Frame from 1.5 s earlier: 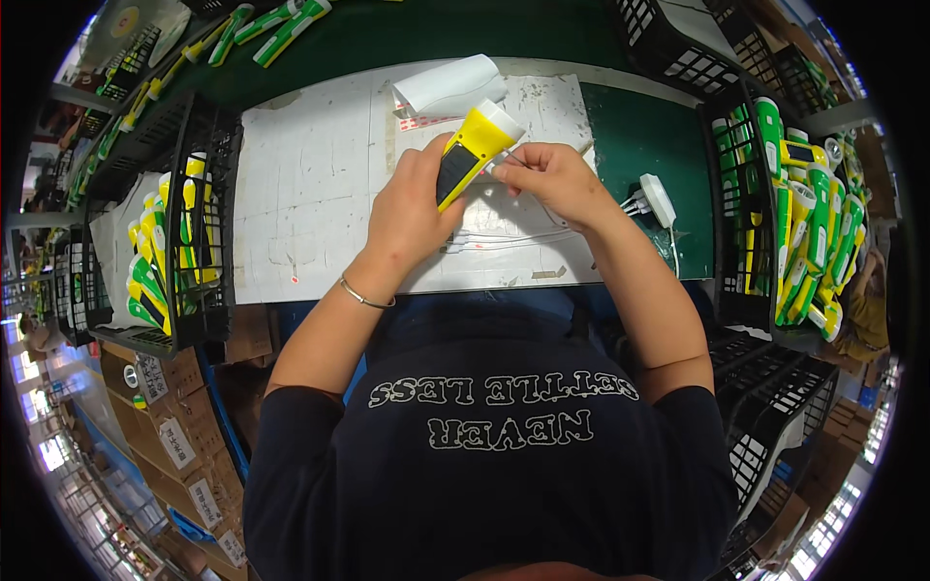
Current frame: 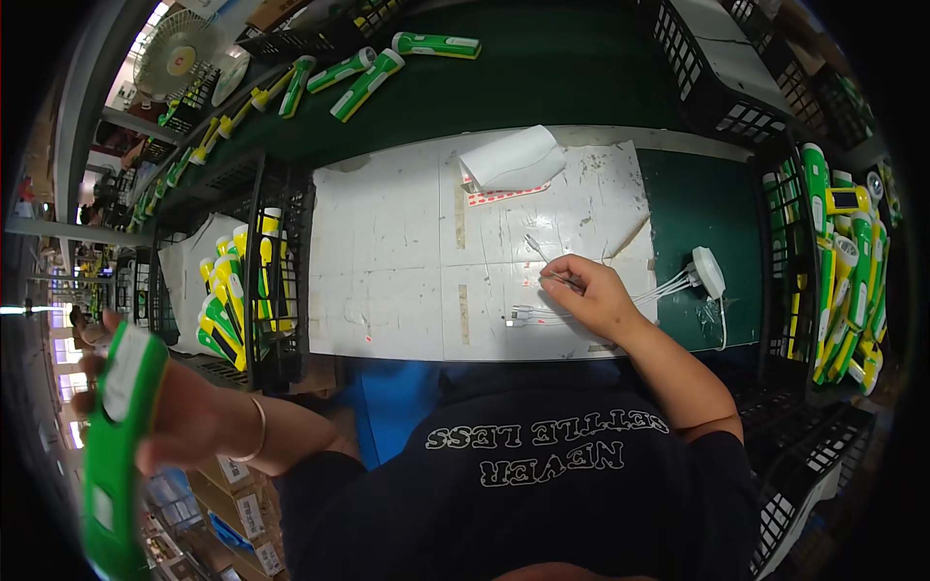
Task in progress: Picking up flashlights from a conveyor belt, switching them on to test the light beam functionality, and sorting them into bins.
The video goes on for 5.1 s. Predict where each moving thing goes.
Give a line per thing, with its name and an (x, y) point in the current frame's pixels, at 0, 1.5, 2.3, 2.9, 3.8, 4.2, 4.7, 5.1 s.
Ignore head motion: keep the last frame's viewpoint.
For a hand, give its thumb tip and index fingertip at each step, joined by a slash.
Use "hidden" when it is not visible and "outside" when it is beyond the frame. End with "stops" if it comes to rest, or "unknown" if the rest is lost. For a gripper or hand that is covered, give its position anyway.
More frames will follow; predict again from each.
green and yellow flashlight: (436, 46) (436, 46) (453, 48) (518, 179) (539, 246) (510, 230) (516, 241) (513, 234)
thin metal pick tool: (561, 279) (543, 312) (552, 308) (560, 303) (564, 287) (530, 383) (546, 284) (531, 305)
right hand: (545, 288)/(545, 275) (535, 316)/(535, 309) (538, 332)/(541, 332) (543, 308)/(542, 304) (570, 298)/(585, 300) (535, 376)/(562, 367) (536, 300)/(555, 288) (535, 305)/(532, 285)

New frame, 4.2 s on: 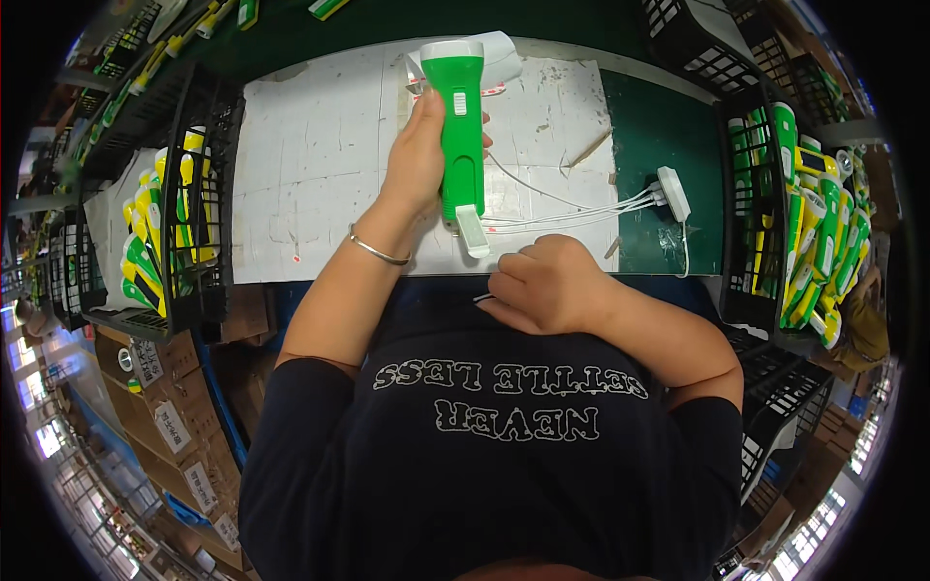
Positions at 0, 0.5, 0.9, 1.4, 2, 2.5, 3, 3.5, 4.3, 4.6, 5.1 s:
green and yellow flashlight: (459, 134) (469, 141) (466, 131) (440, 134) (443, 138) (354, 203) (118, 398) (139, 390) hidden hidden hidden
green and yellow flashlight: (328, 7) (328, 7) (328, 7) (328, 7) (328, 7) (328, 7) (328, 7) (328, 7) (328, 7) (328, 7) outside
thin metal pick tool: (484, 298) (505, 180) (487, 202) (483, 290) (517, 270) (508, 139) (467, 117) (462, 117) hidden hidden hidden
left hand: (431, 92)/(475, 105) (459, 101)/(481, 104) (464, 104)/(477, 92) (387, 92)/(454, 106) (394, 92)/(454, 93) (268, 205)/(293, 189) (122, 403)/(126, 395) (140, 409)/(145, 411) (48, 316)/(36, 332) (315, 1)/outside (443, 2)/outside
right hand: (490, 289)/(521, 278) (493, 198)/(514, 185) (491, 204)/(489, 178) (490, 277)/(490, 269) (486, 267)/(495, 253) (499, 155)/(479, 159) (455, 122)/(444, 132) (452, 121)/(444, 131) (459, 149)/(452, 155) (474, 194)/(466, 191) (569, 203)/(560, 203)

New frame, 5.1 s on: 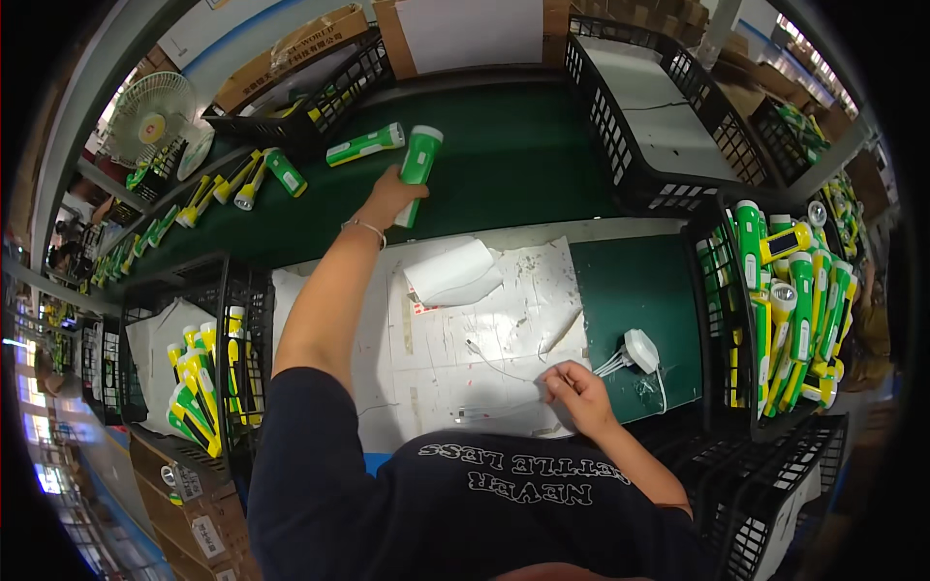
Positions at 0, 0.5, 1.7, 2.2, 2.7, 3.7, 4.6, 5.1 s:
green and yellow flashlight: (414, 174) (467, 322) (455, 351) (458, 361) (473, 382) (468, 346) (175, 338) (187, 386)
white multi-head charging cable: (523, 383) (523, 383) (523, 383) (523, 383) (523, 383) (538, 392) (595, 372) (595, 372)
thin metal pick tool: hidden (536, 399) (485, 457) (514, 342) (535, 369) (507, 330) hidden hidden
left hand: (430, 194)/(411, 170) (447, 288)/(480, 295) (421, 319)/(468, 319) (444, 321)/(477, 333) (445, 403)/(447, 369) (471, 390)/(452, 344) (206, 349)/(183, 342) (259, 245)/(232, 216)
right hand: (547, 383)/(540, 382) (524, 407)/(518, 404) (484, 455)/(500, 447) (488, 355)/(523, 365) (515, 403)/(508, 339) (488, 355)/(493, 353) (515, 351)/(516, 346) (489, 394)/(491, 382)

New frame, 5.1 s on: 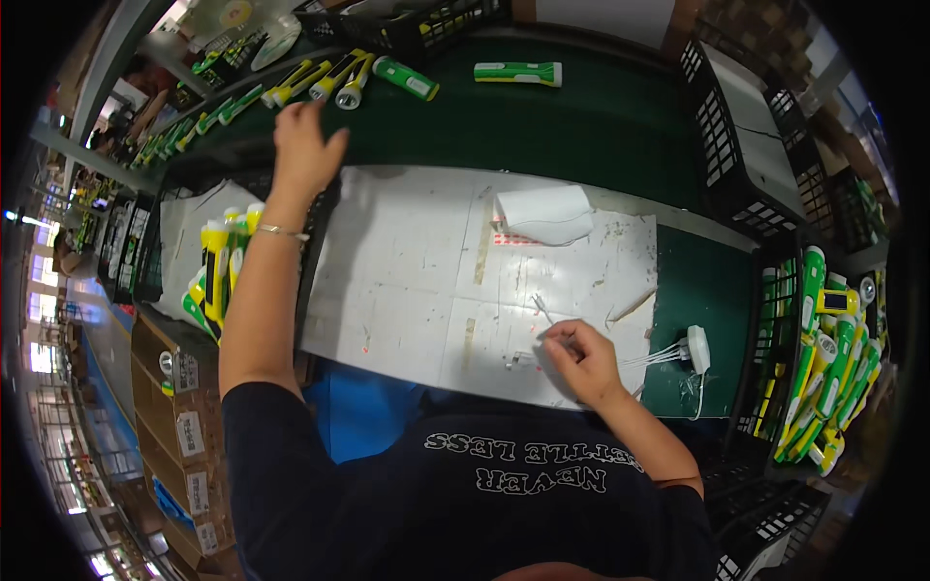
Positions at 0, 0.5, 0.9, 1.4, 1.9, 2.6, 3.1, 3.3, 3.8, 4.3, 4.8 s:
green and yellow flashlight: (517, 73) (532, 78) (543, 202) (548, 302) (537, 303) (533, 315) (536, 331) (526, 335) (516, 289) (546, 293) (527, 278)
white multi-head charging cable: (628, 362) (628, 362) (628, 362) (628, 362) (628, 362) (628, 362) (628, 362) (628, 362) (582, 366) (594, 368) (590, 364)
thin metal pick tool: hidden (595, 339) (590, 345) (575, 343) (583, 324) (594, 294) (618, 330) (603, 317) (569, 291) (591, 293) (583, 301)
left hand: (338, 135)/(317, 99) (517, 94)/(521, 69) (538, 168)/(558, 190) (549, 258)/(565, 269) (529, 258)/(554, 261) (537, 269)/(560, 288) (471, 339)/(484, 307) (478, 354)/(492, 318) (511, 332)/(499, 283) (521, 326)/(524, 274) (516, 314)/(506, 264)
right hand: (547, 348)/(551, 336) (574, 335)/(575, 327) (570, 345)/(572, 339) (587, 362)/(589, 358) (542, 392)/(558, 390) (567, 299)/(589, 320) (586, 358)/(596, 291) (575, 352)/(577, 287) (550, 306)/(555, 304) (563, 307)/(568, 314) (557, 317)/(562, 323)

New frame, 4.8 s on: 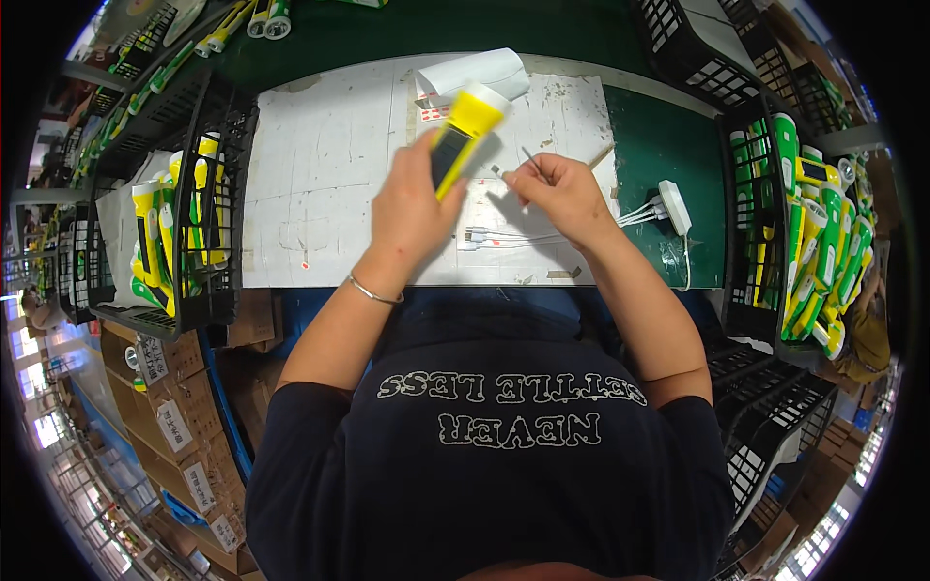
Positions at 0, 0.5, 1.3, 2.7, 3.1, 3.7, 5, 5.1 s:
green and yellow flashlight: (462, 141) (505, 168) (141, 191) (154, 180) stops
green and yellow flashlight: outside outside outside outside outside (490, 153) (486, 177) (475, 184)
thin metal pick tool: (532, 161) hidden hidden (546, 188) (531, 207) (563, 242) (520, 187) (518, 182)
left hand: (460, 188)/(437, 134) (467, 221)/(482, 150) (169, 206)/(135, 192) (406, 6)/outside (363, 20)/(355, 18) (477, 113)/(504, 140) (496, 138)/(503, 137) (498, 159)/(494, 148)
right hand: (506, 181)/(514, 190) (526, 151)/(528, 113) (545, 176)/(536, 129) (519, 208)/(515, 168) (510, 223)/(502, 183) (543, 257)/(536, 212) (497, 204)/(527, 207) (524, 175)/(552, 183)

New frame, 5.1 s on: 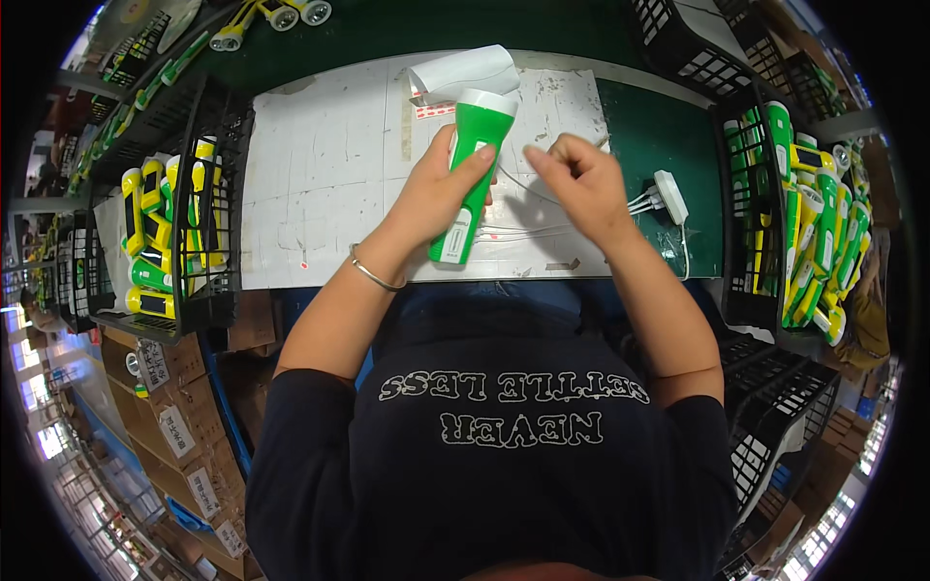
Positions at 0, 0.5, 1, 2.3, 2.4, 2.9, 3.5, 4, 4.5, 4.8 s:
green and yellow flashlight: (471, 177) (465, 188) (440, 157) (158, 209) (160, 204) (160, 217) stops
green and yellow flashlight: (307, 9) (307, 9) (307, 9) (307, 9) (307, 9) outside (369, 57) (499, 147) (519, 169) (549, 197)
white multi-head charging cable: (549, 211) (549, 211) (545, 221) (604, 217) stops
thin metal pick tool: (514, 175) (509, 159) (505, 147) (541, 176) (538, 175) (526, 207) hidden hidden hidden hidden
left hand: (493, 152)/(488, 142) (406, 240)/(414, 193) (447, 202)/(428, 160) (180, 222)/(156, 221) (181, 213)/(155, 211) (373, 15)/outside (339, 18)/outside (491, 101)/(518, 119) (512, 126)/(537, 131) (547, 234)/(550, 161)
right hand: (519, 168)/(548, 175) (540, 202)/(525, 135) (487, 156)/(494, 152) (514, 178)/(512, 166) (510, 183)/(509, 167) (501, 214)/(498, 198) (527, 151)/(509, 131) (500, 228)/(496, 217) (508, 232)/(499, 225) (504, 263)/(507, 227)

